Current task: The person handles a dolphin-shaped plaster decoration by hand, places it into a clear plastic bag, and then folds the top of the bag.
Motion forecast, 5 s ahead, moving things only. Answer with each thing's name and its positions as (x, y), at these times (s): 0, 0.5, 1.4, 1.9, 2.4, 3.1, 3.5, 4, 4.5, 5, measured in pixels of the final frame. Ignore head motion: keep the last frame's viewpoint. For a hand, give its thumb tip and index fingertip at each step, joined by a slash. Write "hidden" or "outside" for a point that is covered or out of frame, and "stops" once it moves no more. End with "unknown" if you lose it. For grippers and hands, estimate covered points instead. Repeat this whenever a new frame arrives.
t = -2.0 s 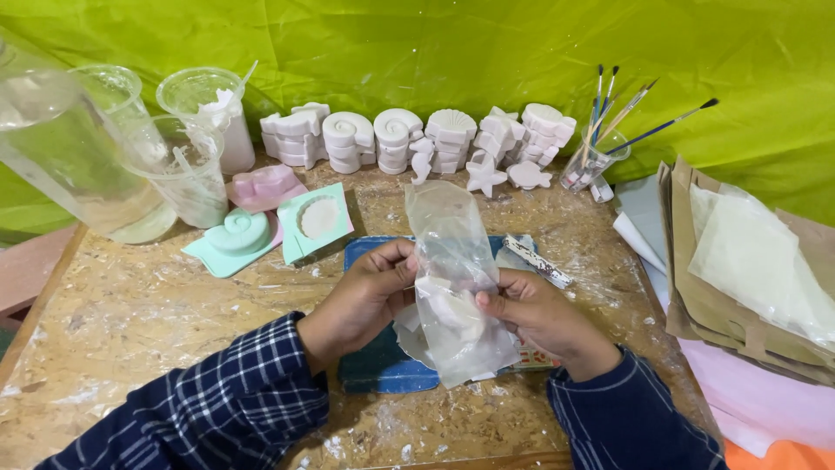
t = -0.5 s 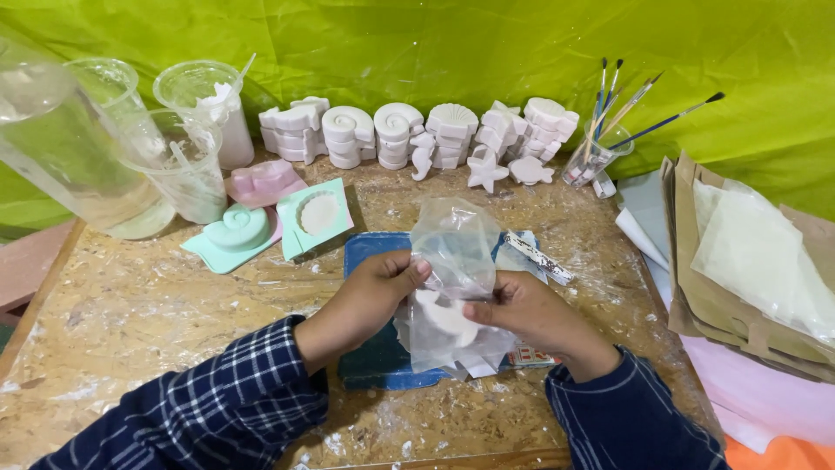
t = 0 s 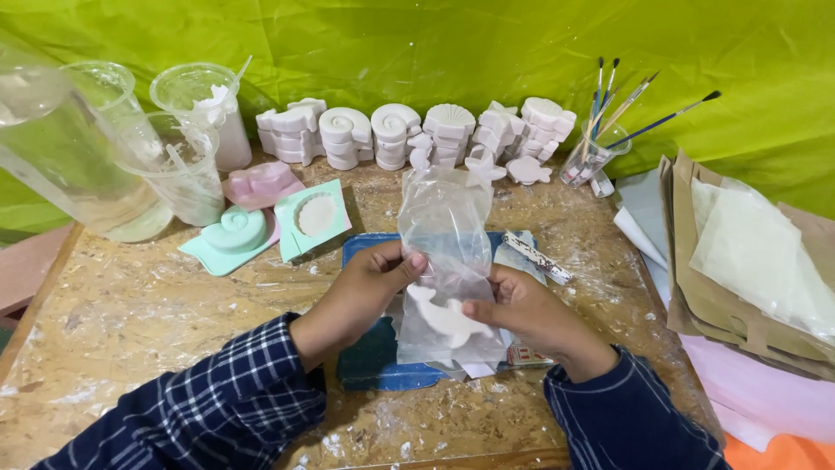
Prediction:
clear plastic bag: (447, 268) (463, 233) (475, 255) (473, 275) (471, 296) (496, 281) (475, 263) (483, 281) (505, 289) (498, 191)
white plaster dolphin: (447, 317) (457, 282) (456, 287) (427, 310) (412, 315) (427, 323) (430, 323) (440, 333) (496, 347) (467, 255)
left hand: (426, 260)/(438, 262) (427, 258)/(433, 246) (463, 303)/(447, 240) (424, 325)/(421, 267) (417, 328)/(408, 275) (423, 343)/(425, 290) (414, 328)/(411, 272) (422, 342)/(425, 285) (450, 293)/(467, 279) (437, 170)/(448, 193)
right hand: (452, 305)/(447, 290) (473, 273)/(474, 259) (512, 257)/(515, 252) (661, 198)/(659, 177) (528, 252)/(539, 261) (604, 217)/(590, 179) (557, 231)/(558, 230) (582, 250)/(569, 254) (589, 249)/(576, 260) (579, 180)/(635, 68)

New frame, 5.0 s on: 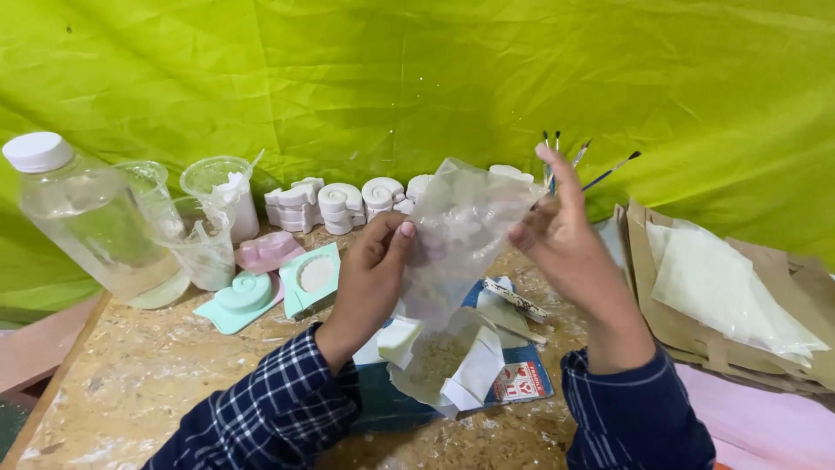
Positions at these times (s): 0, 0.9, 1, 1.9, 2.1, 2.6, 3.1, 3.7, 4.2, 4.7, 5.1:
clear plastic bag: (457, 239) (442, 221) (453, 231) (459, 240) (456, 221) (444, 217) (437, 218) (436, 254) (431, 258) (431, 270) (449, 263)
white plaster dolphin: (437, 290) (446, 281) (455, 288) (455, 291) (451, 281) (437, 275) (436, 265) (432, 274) (428, 284) (427, 293) (447, 287)
left hand: (409, 226)/(419, 243) (449, 258)/(434, 232) (451, 271)/(440, 243) (455, 267)/(444, 238) (432, 247)/(431, 242) (407, 225)/(414, 225) (401, 219)/(406, 212) (399, 233)/(401, 232) (395, 224)/(400, 222) (410, 235)/(413, 231) (416, 241)/(419, 229)
right hand: (510, 226)/(547, 146) (467, 223)/(465, 227) (478, 215)/(476, 219) (516, 216)/(525, 177) (493, 219)/(528, 176) (472, 232)/(474, 204) (479, 231)/(482, 207) (484, 231)/(486, 222) (482, 226)/(485, 213) (450, 271)/(450, 216) (480, 235)/(464, 210)

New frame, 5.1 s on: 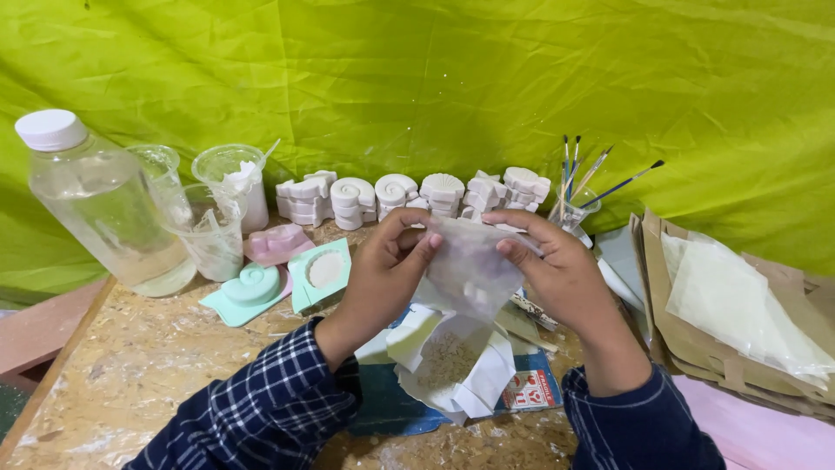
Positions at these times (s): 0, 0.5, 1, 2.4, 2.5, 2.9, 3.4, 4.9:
clear plastic bag: (470, 264) (474, 259) (473, 261) (466, 238) (468, 237) (460, 241) (453, 250) (441, 263)
white plaster dolphin: (467, 289) (473, 283) (461, 287) (463, 256) (464, 256) (459, 261) (451, 259) (441, 270)
left hand: (436, 240)/(440, 227) (439, 247)/(442, 221) (427, 246)/(430, 219) (423, 232)/(417, 205) (421, 233)/(419, 210) (412, 229)/(416, 225) (409, 231)/(421, 233) (418, 272)/(423, 247)
right hand: (504, 237)/(487, 210) (513, 228)/(498, 206) (492, 235)/(499, 186) (509, 225)/(497, 216) (510, 223)/(497, 216) (496, 240)/(492, 215) (487, 251)/(484, 227) (451, 271)/(454, 252)

